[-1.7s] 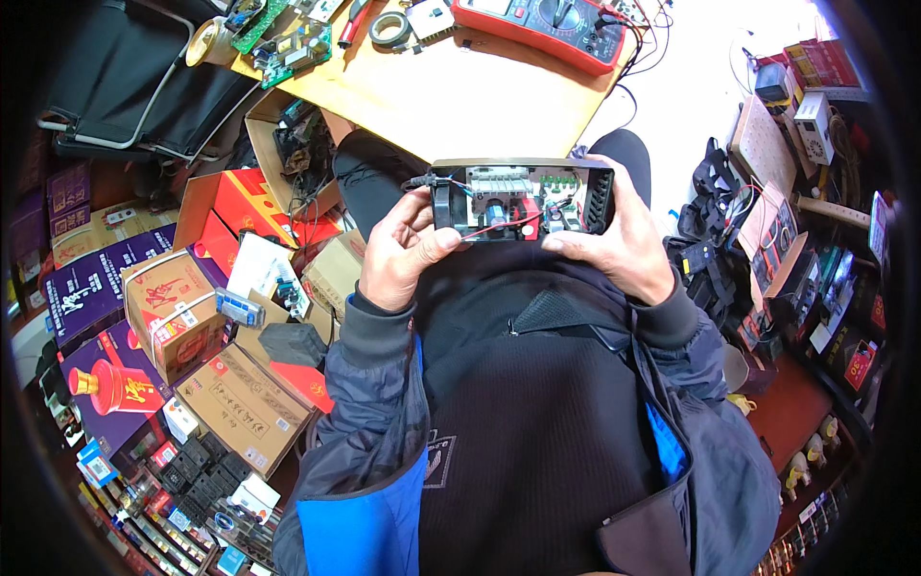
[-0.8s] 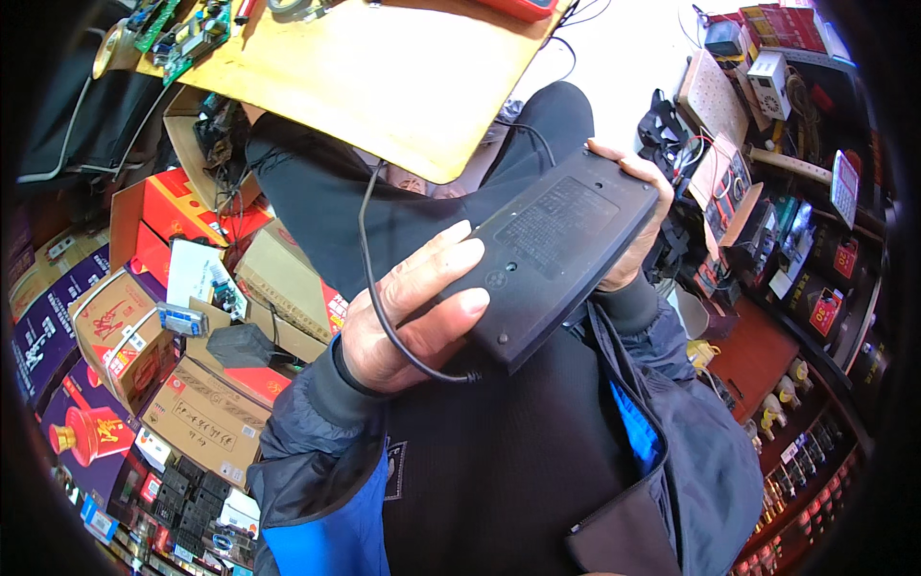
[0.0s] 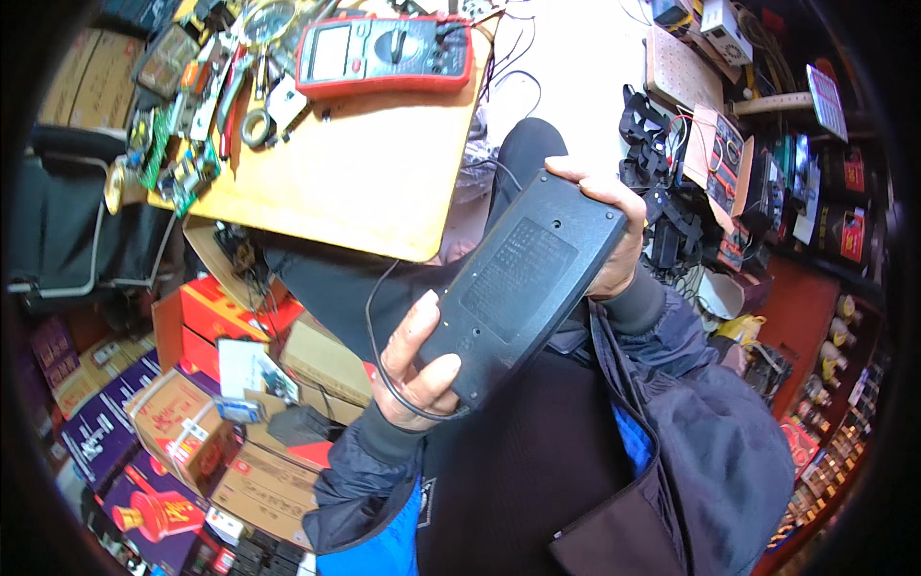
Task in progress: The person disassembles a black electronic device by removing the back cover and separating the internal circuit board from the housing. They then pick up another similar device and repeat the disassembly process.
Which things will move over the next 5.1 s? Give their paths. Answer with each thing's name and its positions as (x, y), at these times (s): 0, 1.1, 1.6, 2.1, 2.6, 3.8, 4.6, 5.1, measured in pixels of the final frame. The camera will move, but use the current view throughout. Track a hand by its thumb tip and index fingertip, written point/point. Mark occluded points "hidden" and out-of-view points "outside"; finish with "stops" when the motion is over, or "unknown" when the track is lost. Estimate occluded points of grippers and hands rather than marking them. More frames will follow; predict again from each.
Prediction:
open black charger with circuit board: (521, 285) (544, 284) (532, 269) (527, 242) (524, 245) (375, 213) (356, 200) (356, 198)
left hand: (466, 362)/(456, 365) (501, 364)/(526, 385) (495, 345)/(523, 366) (494, 324)/(523, 331) (498, 323)/(525, 330) (312, 276)/(323, 232) (288, 245)/(301, 221) (287, 241)/(298, 220)
right hand: (527, 258)/(583, 185) (541, 235)/(602, 173) (530, 228)/(581, 157) (521, 201)/(561, 145) (518, 203)/(560, 148) (410, 229)/(447, 116) (470, 182)/(455, 161) (465, 180)/(448, 168)

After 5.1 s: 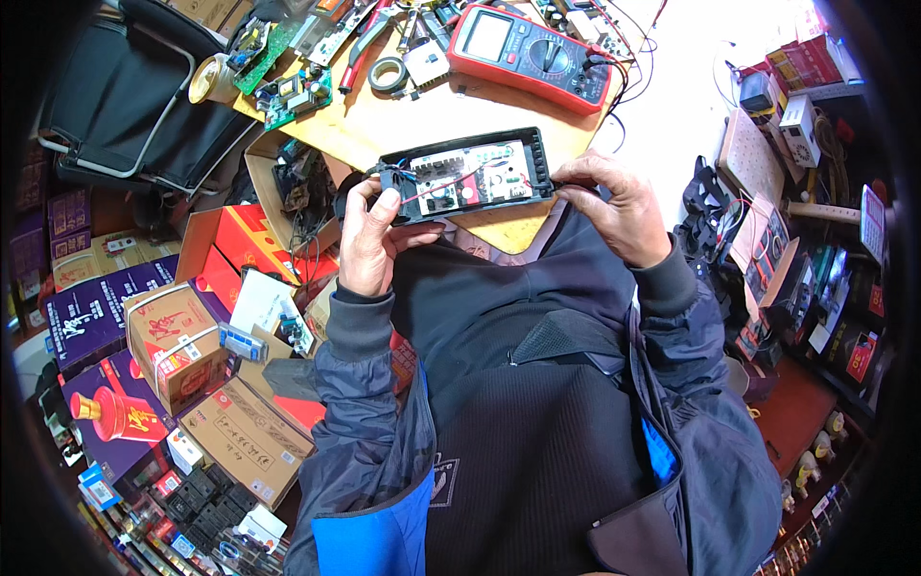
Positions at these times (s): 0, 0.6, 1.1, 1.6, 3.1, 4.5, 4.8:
right hand: (568, 195)/(557, 179) (570, 191)/(559, 178) (570, 191)/(562, 176) (568, 190)/(563, 177) (543, 179)/(558, 175) (519, 192)/(516, 164) (527, 188)/(528, 161)

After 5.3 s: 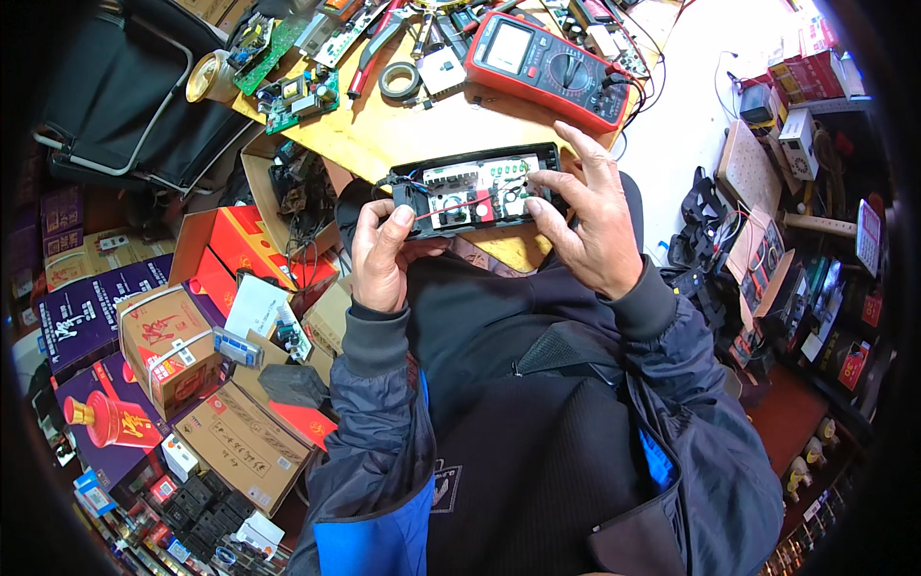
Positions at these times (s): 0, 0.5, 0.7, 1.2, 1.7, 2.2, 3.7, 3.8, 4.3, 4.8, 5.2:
right hand: (536, 209)/(540, 178) (529, 210)/(535, 180) (529, 211)/(535, 178) (528, 214)/(534, 178) (524, 222)/(531, 183) (534, 229)/(533, 186) (574, 231)/(581, 185) (570, 235)/(581, 190) stops

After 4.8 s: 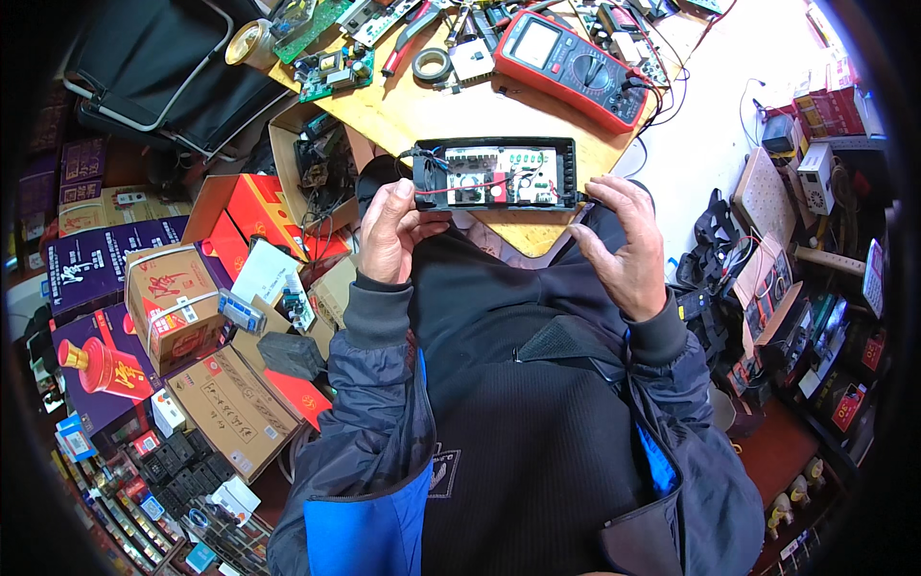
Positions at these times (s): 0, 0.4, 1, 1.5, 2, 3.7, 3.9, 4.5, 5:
open black charger with circuit board: (495, 174) (494, 175) (495, 175) (494, 173) (491, 174) (494, 175) (494, 175) (496, 161) (496, 141)
left hand: (398, 183)/(419, 184) (396, 184)/(421, 186) (405, 182)/(424, 183) (406, 185)/(415, 184) (414, 186)/(416, 182) (416, 183)/(420, 178) (413, 185)/(420, 180) (415, 173)/(420, 169) (401, 166)/(417, 158)
right hand: (579, 232)/(594, 186) (580, 233)/(593, 189) (581, 232)/(592, 189) (576, 209)/(578, 174) (552, 177)/(543, 162) (599, 191)/(587, 170) (614, 207)/(613, 183) (607, 191)/(608, 179) (612, 174)/(619, 155)

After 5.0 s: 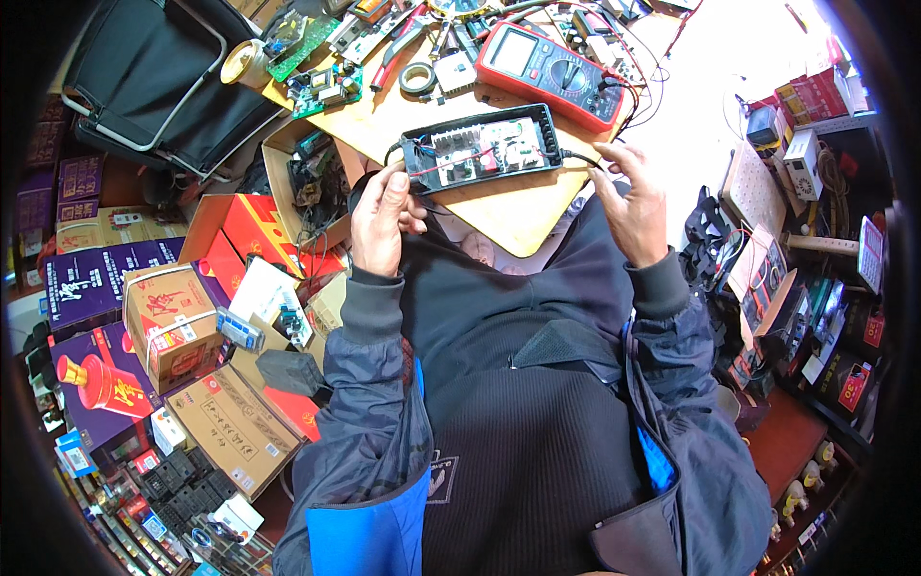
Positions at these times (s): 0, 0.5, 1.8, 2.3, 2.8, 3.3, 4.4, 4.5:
black plastic charger cover: hidden hidden (689, 303) (689, 303) (689, 303) (689, 303) (644, 299) (634, 300)
left hand: (392, 175)/(407, 169) (392, 226)/(386, 248) (389, 215)/(369, 236) (388, 215)/(370, 235) (385, 218)/(369, 236) (376, 220)/(359, 241) (296, 284)/(306, 282) (294, 279)/(304, 276)
right hand: (595, 172)/(600, 153) (624, 222)/(639, 246) (606, 246)/(605, 259) (609, 246)/(607, 260) (611, 247)/(609, 262) (625, 251)/(623, 266) (597, 317)/(593, 317) (587, 318)/(585, 318)

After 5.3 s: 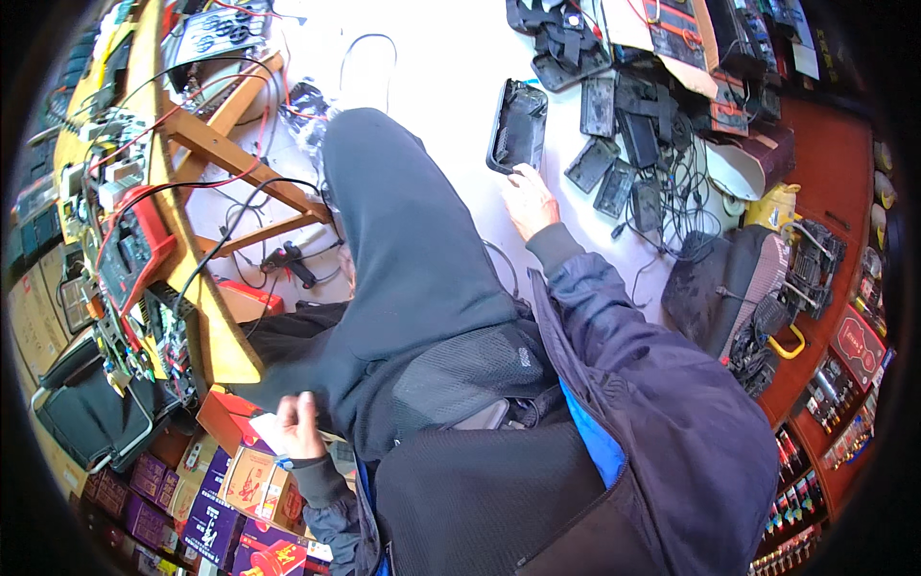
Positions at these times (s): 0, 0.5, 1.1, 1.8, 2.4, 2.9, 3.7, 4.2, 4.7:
black plastic charger cover: (518, 128) (410, 57) (256, 255) (201, 412) (206, 407) (207, 404) (208, 401) (209, 402) (212, 393)
left hand: (301, 397)/(304, 416) (356, 260)/(356, 212) (298, 291)/(296, 216) (233, 394)/(218, 331) (237, 387)/(220, 330) (238, 385)/(226, 325) (237, 383)/(229, 326) (238, 383)/(226, 326) (243, 385)/(237, 321)
right hand: (507, 193)/(508, 180) (473, 198)/(466, 167) (367, 325)/(307, 299) (251, 376)/(203, 363) (257, 375)/(208, 370) (262, 386)/(213, 374) (263, 396)/(214, 388) stops

